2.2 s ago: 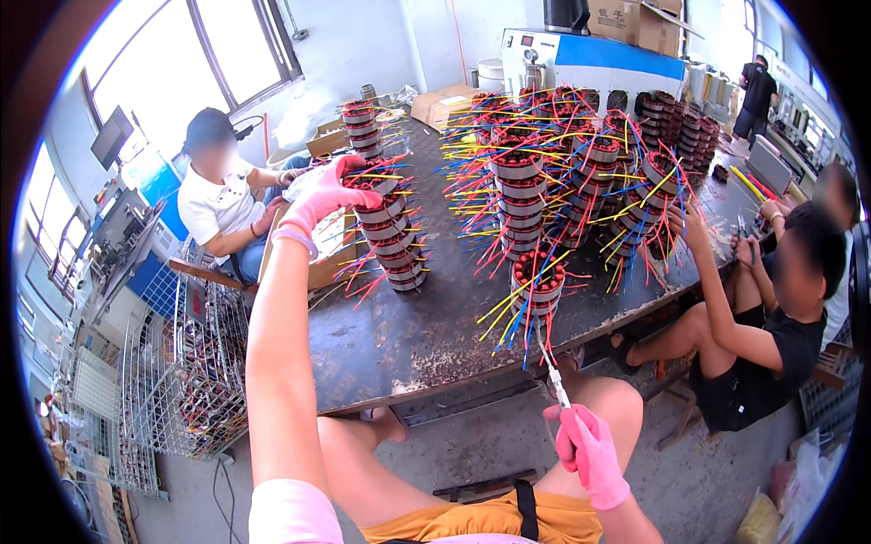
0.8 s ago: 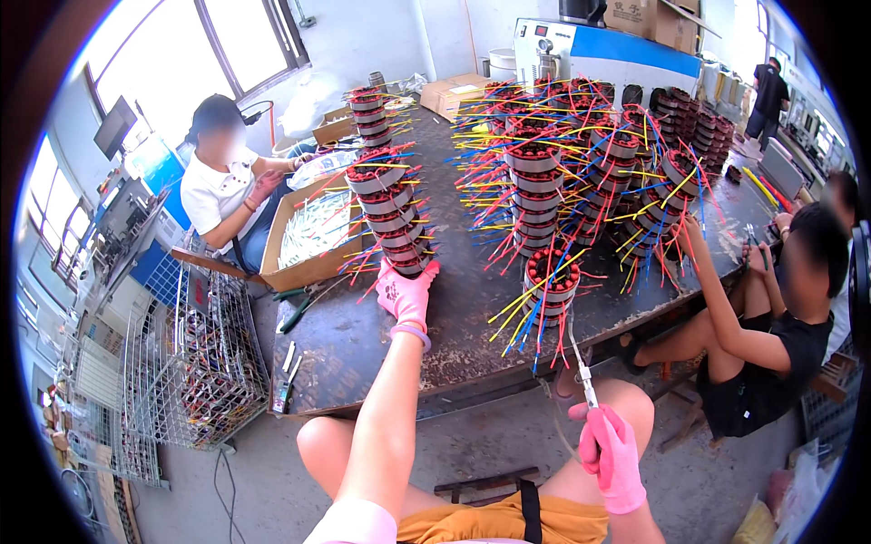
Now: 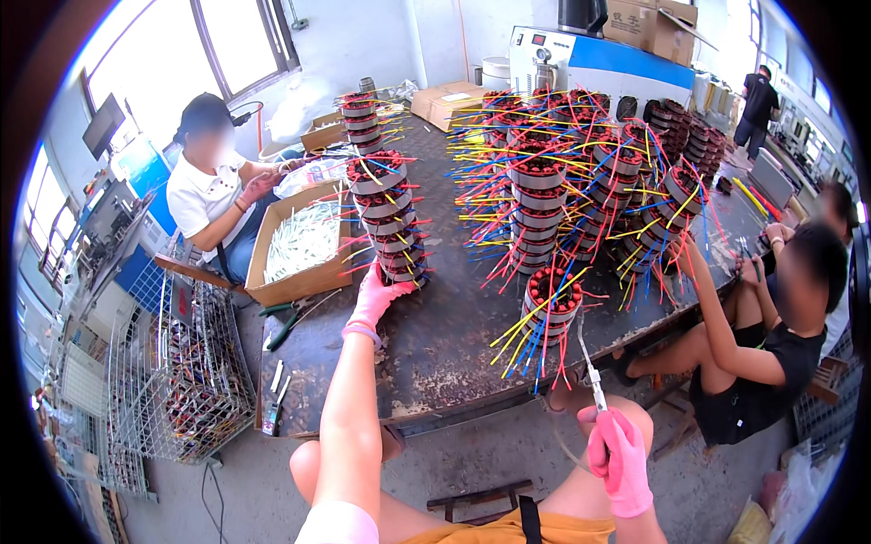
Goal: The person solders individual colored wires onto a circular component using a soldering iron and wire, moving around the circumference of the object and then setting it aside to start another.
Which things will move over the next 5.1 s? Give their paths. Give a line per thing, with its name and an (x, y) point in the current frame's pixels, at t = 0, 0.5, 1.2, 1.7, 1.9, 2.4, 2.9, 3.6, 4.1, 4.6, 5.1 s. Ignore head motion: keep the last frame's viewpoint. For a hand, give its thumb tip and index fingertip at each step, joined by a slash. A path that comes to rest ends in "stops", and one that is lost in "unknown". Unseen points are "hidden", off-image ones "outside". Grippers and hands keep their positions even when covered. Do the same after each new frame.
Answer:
slim metal soldering torch: (597, 389) (600, 384) (608, 387) (613, 364) (616, 364) (628, 366) (641, 334) (662, 275) (662, 290) (653, 337) (611, 400)
tall stack of wired stators: (391, 222) (393, 223) (401, 212) (399, 211) (400, 213) (390, 211) (390, 191) (371, 162) (367, 157) (372, 177) (372, 177)
round stator with colored wires: (554, 292) (554, 292) (554, 292) (554, 292) (554, 292) (554, 292) (554, 292) (554, 292) (554, 292) (553, 292) (468, 328)
left hand: (411, 285)/(393, 251) (418, 295)/(383, 256) (432, 269)/(396, 247) (406, 267)/(392, 239) (394, 271)/(367, 259) (412, 270)/(424, 252) (413, 247)/(420, 228) (389, 216)/(390, 212) (393, 209)/(394, 197) (568, 322)/(531, 245) (477, 363)/(459, 276)
right hand: (605, 416)/(585, 419) (610, 411)/(586, 416) (618, 413)/(594, 416) (621, 390)/(598, 397) (625, 389)/(602, 397) (638, 389)/(613, 396) (649, 362)/(626, 367) (674, 297)/(651, 307) (672, 313)/(649, 322) (662, 366)/(631, 368) (621, 429)/(589, 431)

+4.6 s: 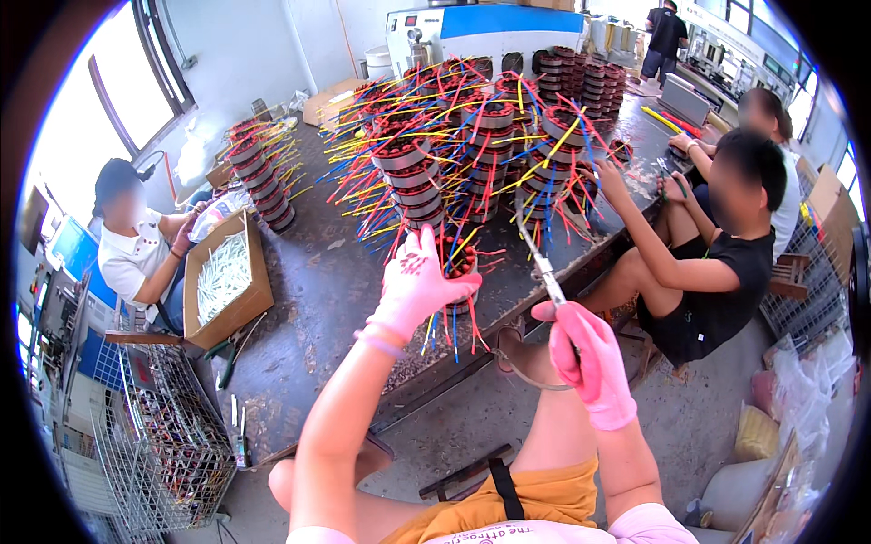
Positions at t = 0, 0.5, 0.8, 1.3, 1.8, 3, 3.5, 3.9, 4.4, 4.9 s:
slim metal soldering torch: (550, 280) (523, 352) (449, 409) (449, 423) (448, 426) (445, 426) (446, 427) (447, 428) (440, 434) (440, 436)
round stator with colored wires: (450, 261) (372, 317) (341, 378) (342, 377) (342, 375) (323, 369) (326, 369) (338, 380) stops
left hand: (473, 286)/(419, 223) (391, 348)/(352, 271) (353, 403)/(329, 344) (359, 396)/(327, 346) (366, 394)/(328, 344) (323, 409)/(332, 413) (320, 401)/(316, 347) (347, 403)/(324, 353) stops
right hand: (567, 306)/(537, 315) (542, 378)/(513, 387) (461, 426)/(454, 437) (459, 439)/(455, 448) (457, 442)/(455, 451) (459, 442)/(450, 453) (458, 442)/(451, 454) (459, 442)/(453, 453) (451, 450)/(448, 459) (455, 455)/(449, 465)

